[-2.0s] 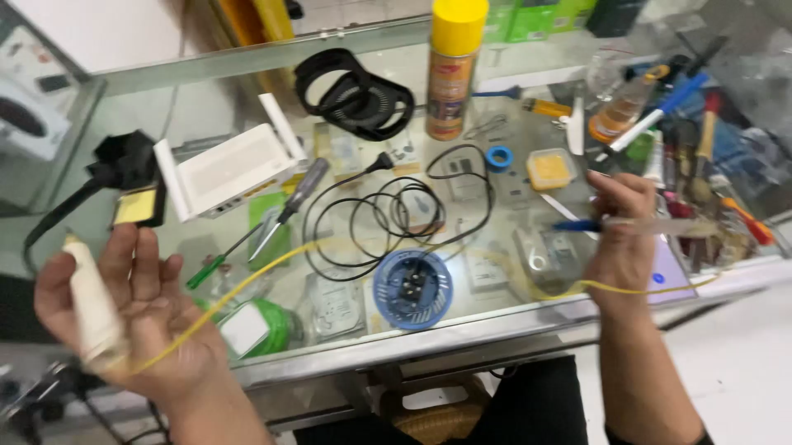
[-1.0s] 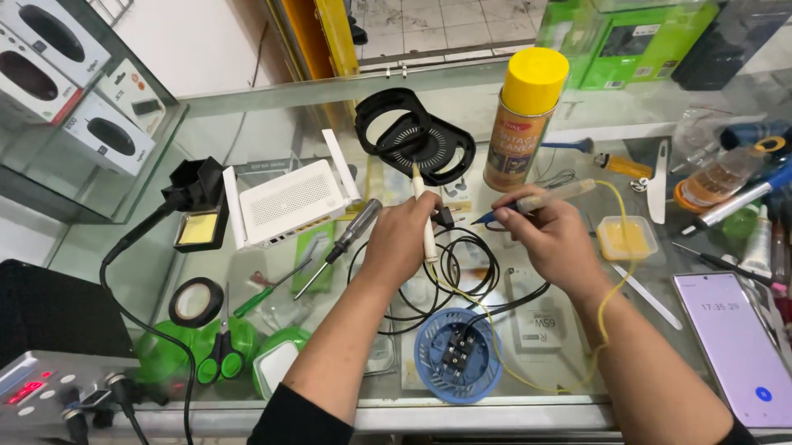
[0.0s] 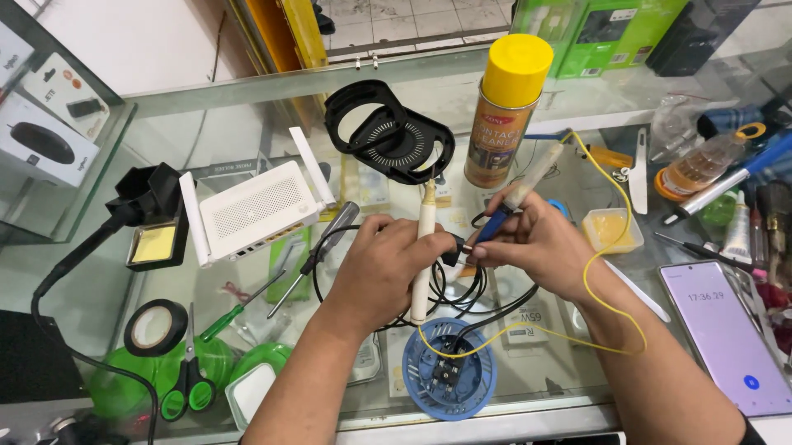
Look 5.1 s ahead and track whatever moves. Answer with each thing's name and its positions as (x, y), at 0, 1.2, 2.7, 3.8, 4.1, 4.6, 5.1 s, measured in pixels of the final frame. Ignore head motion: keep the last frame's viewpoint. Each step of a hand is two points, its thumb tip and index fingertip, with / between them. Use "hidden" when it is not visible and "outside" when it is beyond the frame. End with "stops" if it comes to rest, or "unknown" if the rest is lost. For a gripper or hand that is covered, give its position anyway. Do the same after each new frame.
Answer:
white test probe with yellow wire: (423, 257) (393, 389) (427, 381) (424, 396) (433, 405) (425, 402) (392, 402)
left hand: (432, 255)/(449, 245) (425, 372)/(410, 324) (458, 366)/(454, 353) (453, 373)/(448, 360) (457, 376)/(452, 362) (448, 375)/(447, 361) (431, 367)/(426, 354)
right hand: (476, 253)/(485, 213) (483, 247)/(478, 234) stops

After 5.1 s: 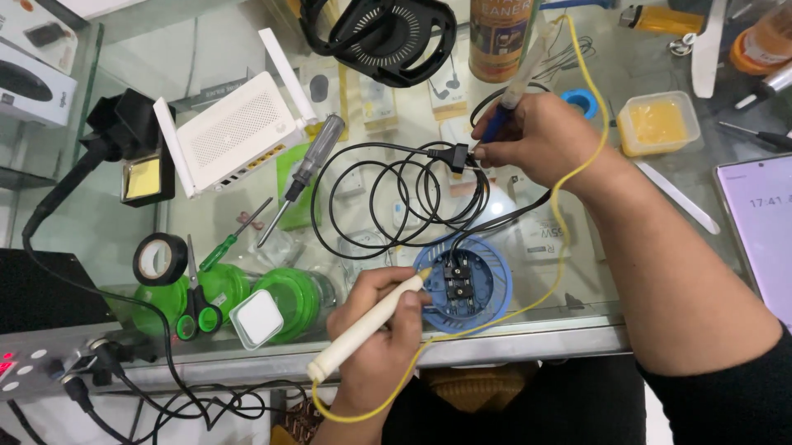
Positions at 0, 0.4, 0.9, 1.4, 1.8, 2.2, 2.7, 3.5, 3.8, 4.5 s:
white test probe with yellow wire: (369, 324) (388, 312) (393, 304) (387, 314) (403, 333) (417, 178) (429, 167) (437, 172) (428, 173) (354, 303)
left hand: (410, 288)/(408, 274) (426, 276)/(424, 276) (429, 272)/(427, 265) (425, 277)/(423, 267) (430, 299)/(423, 277) (439, 178)/(439, 142) (448, 177)/(451, 140) (455, 174)/(462, 143) (451, 170)/(455, 142) (388, 282)/(389, 235)
right hand: (476, 155)/(478, 140) (476, 153)/(478, 141) (477, 153)/(478, 144) (476, 153)/(477, 140) (478, 155)/(476, 139) (470, 134)/(476, 150) (476, 150)/(480, 144) (475, 153)/(480, 158) (473, 149)/(483, 164) (474, 155)/(493, 170)

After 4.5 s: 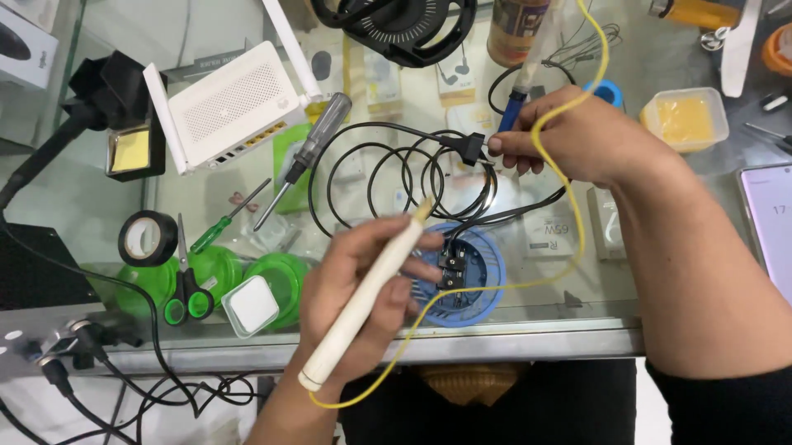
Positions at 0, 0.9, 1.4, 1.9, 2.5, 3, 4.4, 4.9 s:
white test probe with yellow wire: (364, 299) (388, 282) (384, 271) (397, 280) (392, 277) (396, 289) (381, 285) (390, 284)
left hand: (403, 278)/(404, 226) (435, 275)/(431, 268) (431, 269)/(431, 267) (445, 277)/(444, 267) (438, 275)/(442, 267) (447, 294)/(450, 287) (435, 290)/(434, 290) (439, 287)/(436, 288)

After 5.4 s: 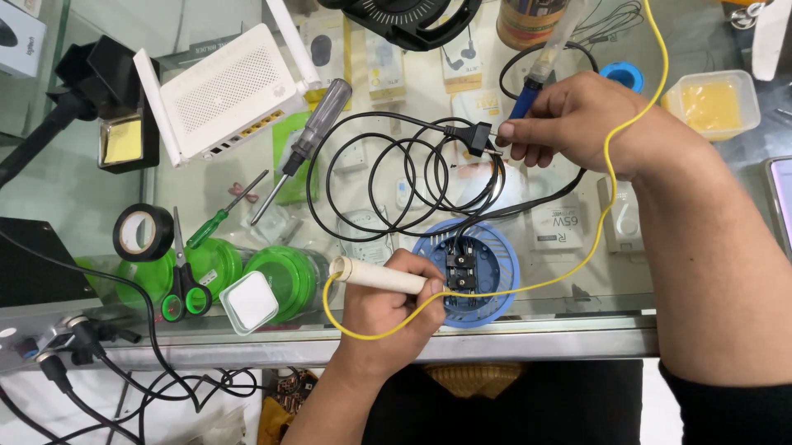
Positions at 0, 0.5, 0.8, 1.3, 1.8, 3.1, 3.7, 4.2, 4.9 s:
white test probe with yellow wire: (382, 277) (384, 275) (384, 274) (387, 276) (390, 278) (387, 334) (370, 356) (397, 352) (436, 365)
clear test probe with blue tip: (542, 64) (546, 59) (536, 53) (513, 53) (533, 62) (515, 67) (516, 65) (512, 70) (512, 70)
left hand: (437, 286)/(438, 285) (439, 283)/(439, 285) (441, 283)/(436, 284) (443, 284)/(438, 284) (444, 287)/(440, 285) (426, 289)/(416, 256) (417, 310)/(416, 303) (432, 320)/(426, 311) (456, 323)/(451, 304)
right hand: (499, 132)/(516, 153) (501, 121)/(514, 155) (494, 127)/(515, 154) (500, 125)/(485, 112) (500, 148)/(505, 137) (487, 136)/(491, 122) (492, 136)/(488, 122) (496, 134)/(492, 121) (492, 133)/(495, 126)

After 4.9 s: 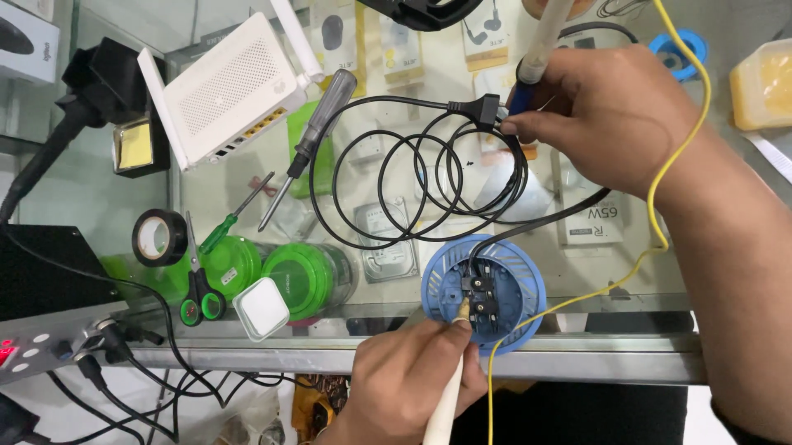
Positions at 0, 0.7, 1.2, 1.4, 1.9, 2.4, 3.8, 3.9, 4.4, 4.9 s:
white test probe with yellow wire: (447, 393) (438, 396) (418, 384) (419, 371) (433, 364) (431, 360) (430, 375) (427, 375) (430, 387) (454, 370)
left hand: (470, 346)/(464, 324) (466, 347)/(459, 326) (469, 347)/(471, 309) (481, 334)/(473, 323) (491, 326)/(479, 307) (488, 320)/(477, 307) (495, 344)/(489, 317) (492, 345)/(487, 319) (504, 356)/(500, 330) (516, 334)/(507, 319)

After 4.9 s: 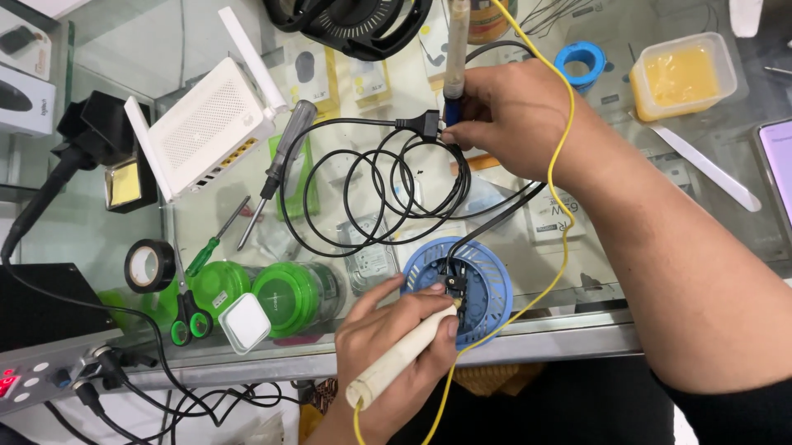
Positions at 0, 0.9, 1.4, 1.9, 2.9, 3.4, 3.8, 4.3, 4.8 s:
white test probe with yellow wire: (402, 354) (297, 186) (304, 177) (306, 177) (312, 211) (297, 245) (311, 230) stops
clear test probe with blue tip: (455, 59) (482, 38) (472, 54) (470, 58) (468, 58) (472, 54) (472, 59) stops
left hand: (453, 315)/(450, 305) (351, 166)/(372, 164) (357, 161)/(375, 163) (358, 161)/(376, 161) (370, 192)/(384, 167) (369, 208)/(383, 186) (380, 193)/(394, 181) stops
right hand: (452, 138)/(454, 125) (443, 106)/(436, 108) (438, 124)/(431, 122) (437, 132)/(431, 124) (434, 133)/(432, 138) (438, 121)/(431, 119) (435, 130)/(427, 124) stops

